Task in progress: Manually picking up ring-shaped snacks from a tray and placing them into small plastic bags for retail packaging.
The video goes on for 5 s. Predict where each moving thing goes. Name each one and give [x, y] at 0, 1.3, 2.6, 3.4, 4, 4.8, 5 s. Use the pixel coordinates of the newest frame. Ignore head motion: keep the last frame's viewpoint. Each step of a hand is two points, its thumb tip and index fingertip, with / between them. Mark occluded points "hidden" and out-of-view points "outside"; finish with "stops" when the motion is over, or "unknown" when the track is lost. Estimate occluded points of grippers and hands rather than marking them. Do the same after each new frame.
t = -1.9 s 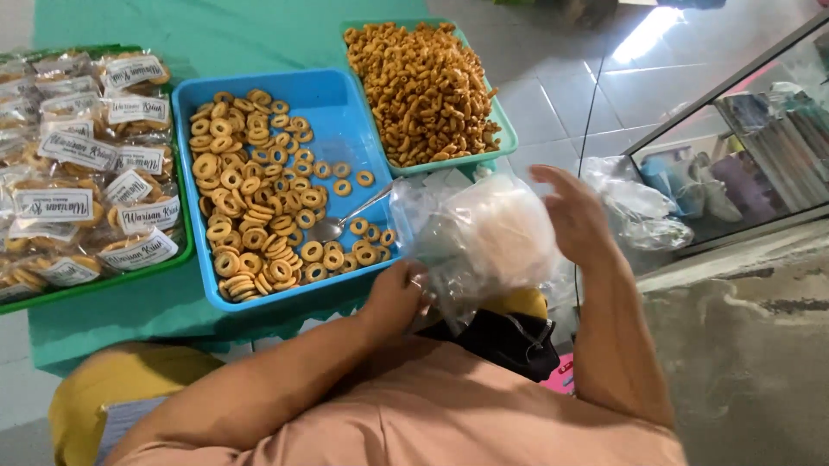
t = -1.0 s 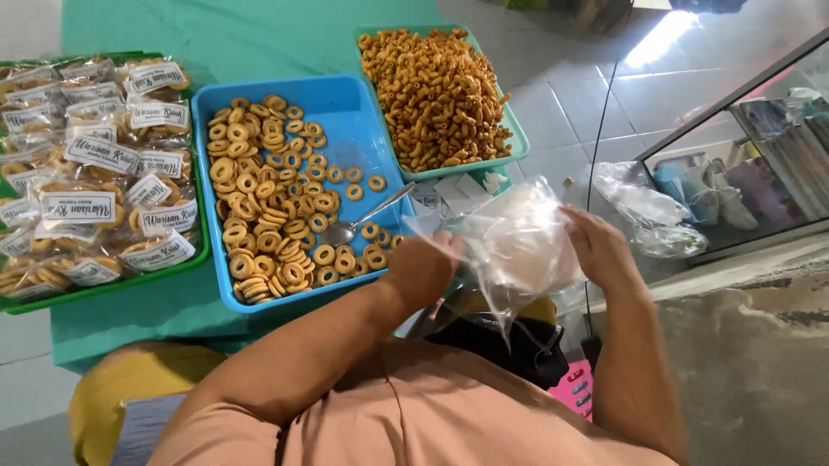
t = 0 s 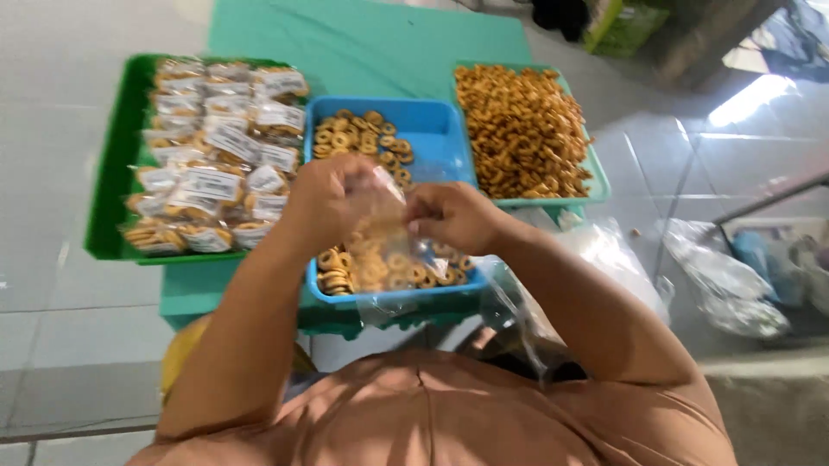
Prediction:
small clear plastic bag: [386, 246] [391, 255] [390, 213] [400, 193] [385, 193] [383, 213] [380, 212]
left hand: [377, 182]/[374, 182] [402, 209]/[407, 215] [394, 220]/[392, 225] [405, 202]/[387, 175] [380, 187]/[383, 202] [375, 185]/[389, 195] [372, 190]/[383, 206]
right hand: [410, 225]/[406, 216] [417, 260]/[423, 260] [402, 195]/[393, 195] [422, 173]/[419, 163] [422, 218]/[416, 218] [381, 200]/[380, 198] [379, 200]/[375, 193]

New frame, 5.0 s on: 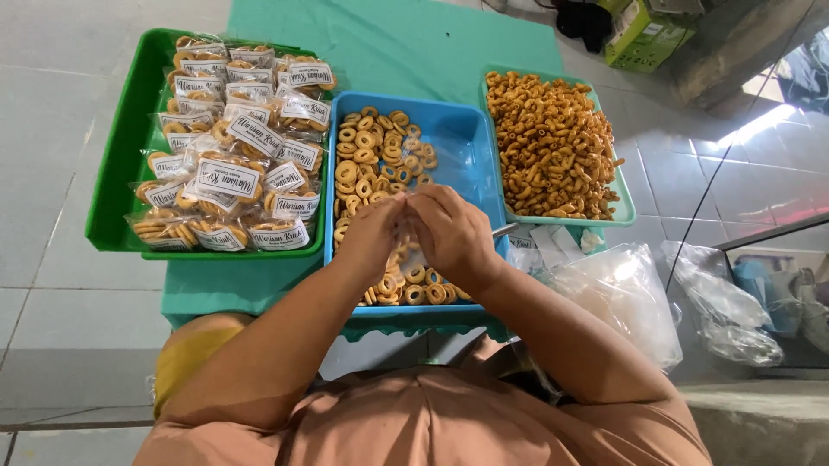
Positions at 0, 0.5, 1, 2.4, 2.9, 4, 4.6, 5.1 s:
small clear plastic bag: [409, 223] [411, 223] [422, 202] [441, 204] [440, 214] [408, 185] [404, 186] [392, 182]
metal spoon: [501, 230] [501, 230] [501, 230] [501, 230] [501, 230] [492, 219] [470, 219] [450, 219]
left hand: [399, 198]/[410, 215] [418, 203]/[437, 222] [429, 211]/[445, 237] [456, 246]/[451, 193] [432, 240]/[425, 207] [401, 216]/[388, 188] [394, 218]/[379, 191] [377, 207]/[366, 174]
right hand: [412, 212]/[408, 204] [419, 239]/[420, 241] [402, 266]/[402, 267] [488, 246]/[449, 217] [497, 225]/[468, 203] [521, 218]/[521, 208] [493, 210]/[479, 214] [489, 204]/[477, 209]

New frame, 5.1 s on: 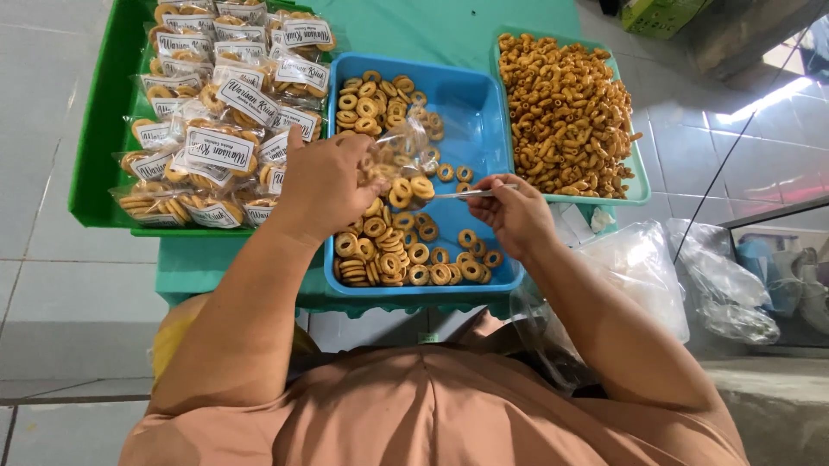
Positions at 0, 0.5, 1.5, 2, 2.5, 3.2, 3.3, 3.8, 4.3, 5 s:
small clear plastic bag: [396, 155] [403, 158] [405, 138] [400, 135] [408, 148] [390, 144] [390, 148] [404, 159] [401, 145] [391, 144]
metal spoon: [456, 195] [513, 158] [517, 189] [520, 217] [466, 173] [488, 147] [502, 142] [479, 136] [460, 173] [471, 156]
spoonful of ring snacks: [411, 190] [452, 153] hidden hidden hidden hidden hidden hidden hidden hidden
spoonful of ring snacks: hidden hidden hidden hidden hidden [437, 146] [449, 140] [394, 172] hidden hidden
left hand: [380, 183]/[368, 147] [388, 185]/[370, 163] [405, 177]/[383, 149] [400, 174]/[381, 141] [409, 182]/[390, 151] [390, 177]/[370, 144] [389, 181]/[367, 147] [411, 188]/[397, 158] [401, 181]/[384, 150] [391, 174]/[370, 141]
right hand: [498, 180]/[485, 185] [575, 143]/[564, 145] unknown

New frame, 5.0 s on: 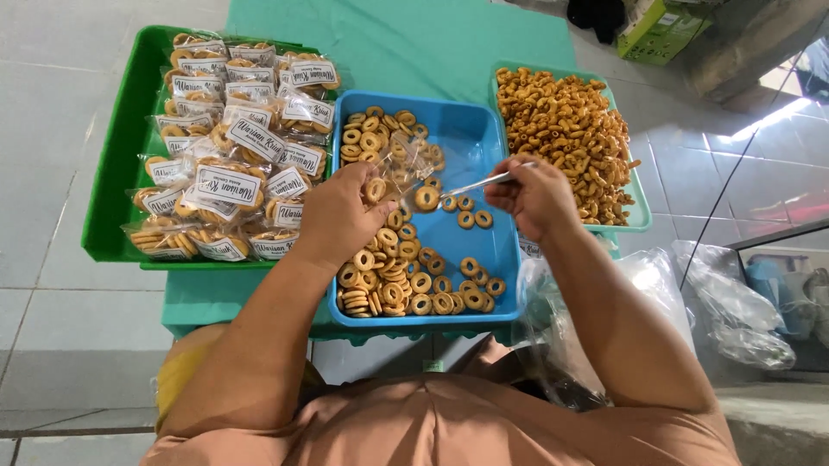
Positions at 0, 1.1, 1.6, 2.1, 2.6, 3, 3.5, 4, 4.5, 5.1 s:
small clear plastic bag: [394, 176] [400, 176] [394, 175] [407, 182] [395, 173] [386, 165] [375, 162] [400, 180] [406, 186] [376, 184]
metal spoon: [471, 186] [439, 220] [452, 205] [519, 148] [481, 182] [435, 207] [436, 205] [519, 151] [459, 145] [468, 190]
ring-shaped snack: hidden [411, 249] [409, 223] [463, 159] hidden hidden hidden hidden hidden hidden
spoonful of ring snacks: hidden hidden hidden hidden hidden hidden [391, 224] [464, 165] [396, 194] hidden
left hand: [394, 204]/[373, 173] [401, 208]/[386, 179] [396, 200]/[374, 171] [407, 216]/[388, 182] [398, 199]/[379, 173] [393, 195]/[375, 169] [381, 193]/[360, 162] [398, 216]/[379, 182] [418, 213]/[400, 182] [370, 169]/[380, 172]
right hand: [516, 162]/[506, 168] [469, 193]/[458, 199] [493, 175]/[481, 184] [585, 114]/[572, 123] [517, 149]/[505, 164] [466, 184]/[453, 192] [468, 181]/[457, 190] [577, 119]/[564, 128] [497, 124]/[483, 126] [509, 161]/[492, 172]

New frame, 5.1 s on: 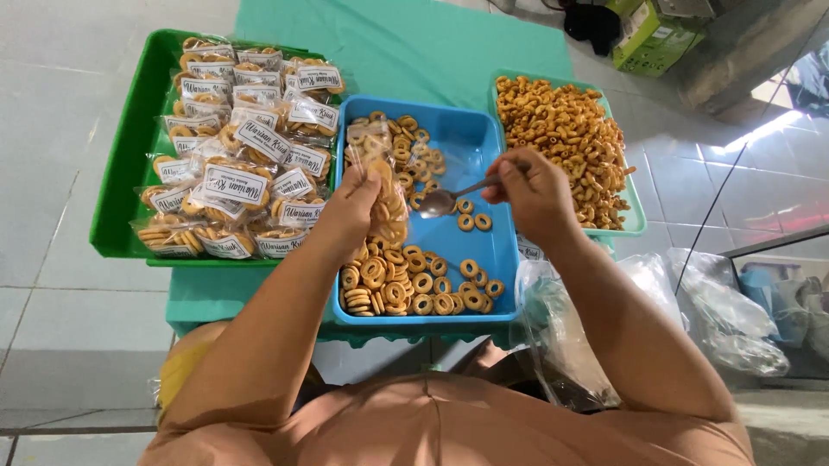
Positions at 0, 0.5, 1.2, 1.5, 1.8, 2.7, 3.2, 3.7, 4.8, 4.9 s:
small clear plastic bag: [380, 184] [418, 193] [400, 196] [431, 215] [449, 220] [452, 219] [449, 220] [452, 219] [458, 222] [461, 222]
metal spoon: [470, 189] [464, 220] [457, 255] [473, 275] stops
left hand: [374, 169]/[383, 172] [430, 224]/[424, 205] [397, 189]/[403, 188] [427, 217]/[438, 212] [454, 263]/[455, 225] [450, 245]/[449, 223] [435, 226]/[446, 219] [451, 250]/[459, 223] [462, 248]/[457, 242] [454, 243]/[457, 231]
right hand: [509, 163]/[493, 173] [491, 169]/[473, 158] [491, 232]/[480, 225] [471, 228]/[465, 217] [468, 217]/[464, 219] [480, 212]/[471, 210] [469, 225]/[463, 215] [458, 233]/[468, 233] [489, 210]/[479, 210] [495, 211]/[483, 211]

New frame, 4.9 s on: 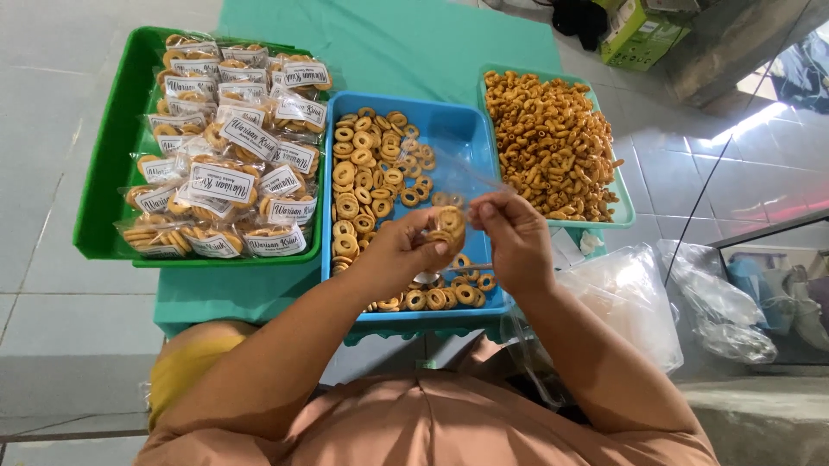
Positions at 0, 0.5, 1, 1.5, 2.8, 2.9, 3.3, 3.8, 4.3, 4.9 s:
small clear plastic bag: [451, 216] [452, 215] [445, 217] [443, 222] [437, 240] [435, 239] [449, 220] [447, 218] [442, 222] [446, 227]
left hand: [445, 238]/[447, 226] [452, 252]/[444, 220] [447, 247]/[434, 237] [447, 250]/[439, 217] [429, 224]/[439, 228] [427, 223]/[436, 219] [466, 266]/[441, 209] [441, 234]/[445, 220] [442, 243]/[441, 224] [440, 235]/[447, 222]
right hand: [485, 205]/[473, 205] [468, 219]/[466, 198] [463, 219]/[466, 217] [465, 221]/[466, 218] [471, 212]/[444, 209] [462, 217]/[448, 202] [461, 215]/[464, 220] [466, 220]/[468, 213] [460, 217]/[455, 211] [465, 197]/[462, 208]

